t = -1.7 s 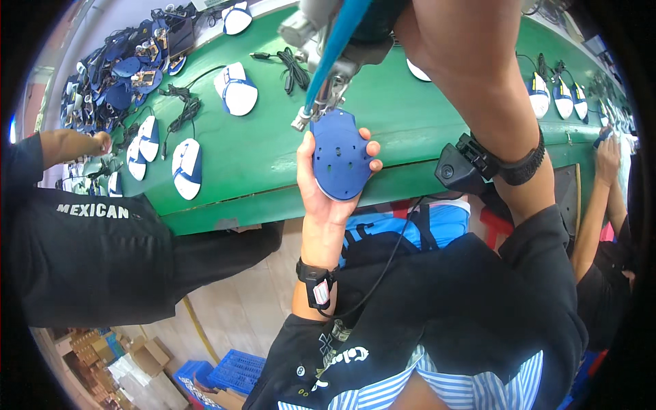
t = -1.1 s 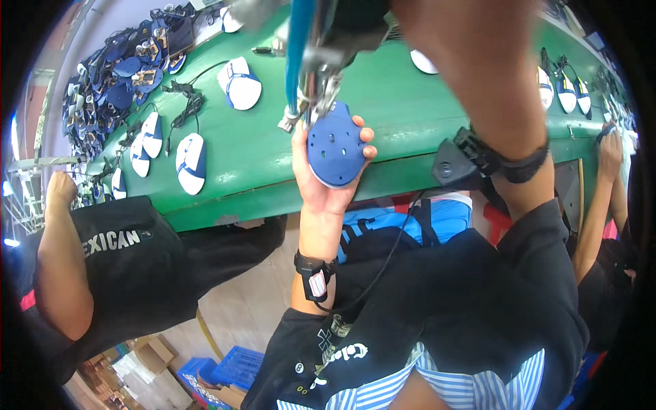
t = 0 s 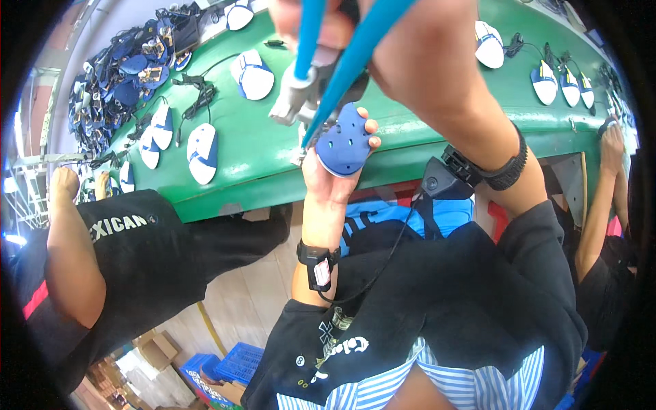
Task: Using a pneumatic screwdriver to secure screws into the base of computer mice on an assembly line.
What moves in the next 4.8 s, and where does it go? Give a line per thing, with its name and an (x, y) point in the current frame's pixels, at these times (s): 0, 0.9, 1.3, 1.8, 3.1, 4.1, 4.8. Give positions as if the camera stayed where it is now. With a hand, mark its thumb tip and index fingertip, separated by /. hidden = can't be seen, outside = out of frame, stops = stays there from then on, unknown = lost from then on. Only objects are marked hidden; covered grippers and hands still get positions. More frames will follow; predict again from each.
pneumatic screwdriver with blue hoses: (318, 87) (362, 87) (375, 57) (323, 149) (579, 93) (270, 13) (225, 52)
white and blue wired mouse: (343, 141) (325, 132) (327, 127) (309, 126) (383, 62) stops
white and blue wired mouse: (253, 75) (253, 75) (253, 75) (253, 75) (253, 75) (310, 137) (314, 143)
left hand: (304, 115)/(343, 98) (287, 117)/(325, 102) (292, 112)/(331, 96) (282, 123)/(322, 99) (288, 46)/(239, 38) (278, 124)/(319, 97) (282, 119)/(323, 98)

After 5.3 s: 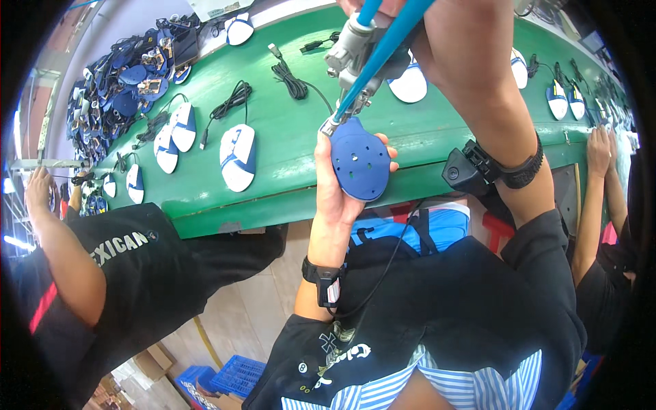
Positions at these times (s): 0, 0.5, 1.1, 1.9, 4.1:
pneumatic screwdriver with blue hoses: (364, 56) (421, 42) (449, 73) (470, 111) hidden
white and blue wired mouse: (359, 160) (343, 131) (345, 110) (345, 110) (338, 154)
left hand: (311, 134)/(357, 121) (337, 112)/(327, 109) (354, 140)/(361, 129) (342, 134)/(356, 137) (297, 127)/(339, 113)

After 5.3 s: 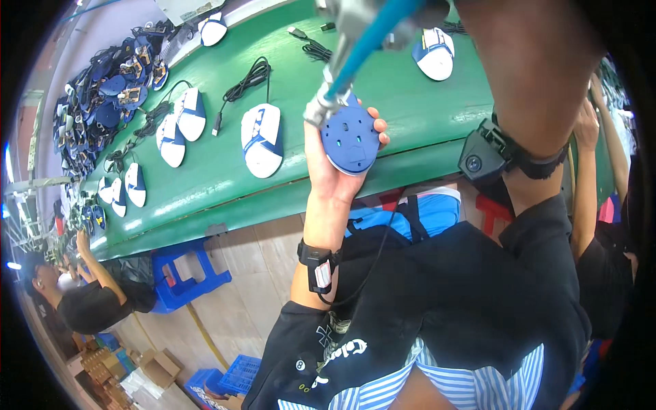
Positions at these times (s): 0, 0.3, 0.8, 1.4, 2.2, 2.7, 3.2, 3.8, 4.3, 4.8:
pneumatic screwdriver with blue hoses: (359, 31) (337, 73) (325, 103) (402, 89) (462, 94) (371, 177) (513, 190) (611, 181) hidden (184, 73)
white and blue wired mouse: (350, 135) (347, 137) (351, 142) (330, 136) (335, 132) (329, 132) (341, 129) (413, 92) stops
white and blue wired mouse: (262, 139) (262, 139) (262, 139) (262, 139) (262, 139) (262, 139) (262, 139) (283, 127) (292, 167) (278, 172)
left hand: (313, 109)/(357, 102) (310, 110)/(356, 100) (306, 109)/(358, 99) (291, 111)/(338, 102) (298, 108)/(338, 96) (300, 112)/(335, 107) (311, 99)/(351, 96) (308, 135)/(257, 101) (262, 134)/(306, 108) (263, 135)/(309, 118)

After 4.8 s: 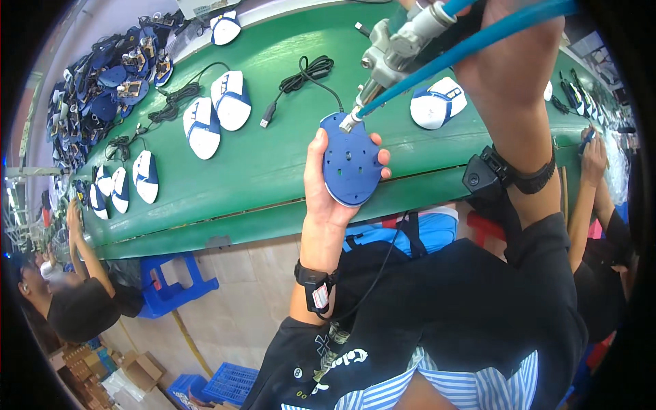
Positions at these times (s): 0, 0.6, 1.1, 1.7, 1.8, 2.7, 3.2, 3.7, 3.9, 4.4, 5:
pneumatic screwdriver with blue hoses: (398, 51) (396, 60) (381, 68) (341, 56) (338, 64) (302, 155) (314, 144) (364, 225) (333, 250) (326, 221) (416, 162)
white and blue wired mouse: (350, 160) (344, 164) (344, 170) (332, 172) (330, 173) (323, 182) (321, 187) (308, 168) (306, 166) (307, 169) (314, 179)

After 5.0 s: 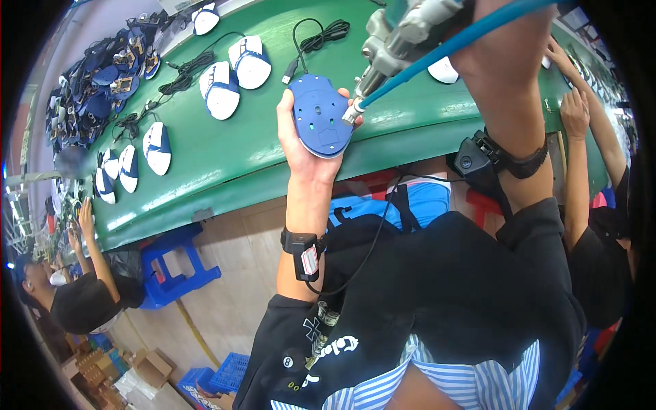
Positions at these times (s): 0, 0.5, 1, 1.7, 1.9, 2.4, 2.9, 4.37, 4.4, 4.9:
pneumatic screwdriver with blue hoses: (402, 41) (387, 58) (450, 53) (505, 55) (484, 27) outside outside outside outside (199, 70)
white and blue wired mouse: (321, 115) (321, 111) (363, 42) (388, 44) stops
white and blue wired mouse: (250, 61) (250, 61) (250, 61) (278, 63) (295, 82) (299, 116) (298, 117) (294, 121) (290, 123) (286, 131)
left hand: (285, 93)/(321, 79) (286, 92)/(323, 79) (365, 48)/(329, 28) (292, 65)/(262, 48) (293, 71)/(301, 61) (267, 98)/(309, 86) (268, 100)/(310, 88) (262, 98)/(307, 85) (260, 99)/(304, 86) (256, 101)/(306, 89)

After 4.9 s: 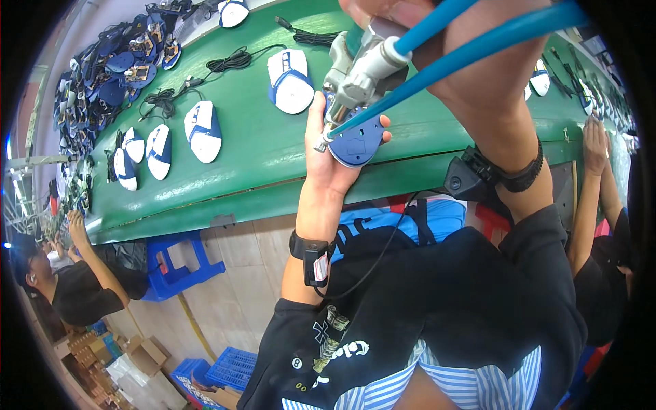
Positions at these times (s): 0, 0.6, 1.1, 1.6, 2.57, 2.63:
pneumatic screwdriver with blue hoses: (364, 70) (463, 83) (437, 110) (500, 161) (605, 192) hidden
white and blue wired mouse: (354, 129) (339, 126) (340, 127) (341, 125) (367, 104) (383, 80)
left hand: (313, 95)/(363, 89) (301, 99)/(341, 86) (304, 98)/(343, 87) (302, 100)/(345, 90) (335, 73)/(368, 71) (363, 57)/(369, 45)

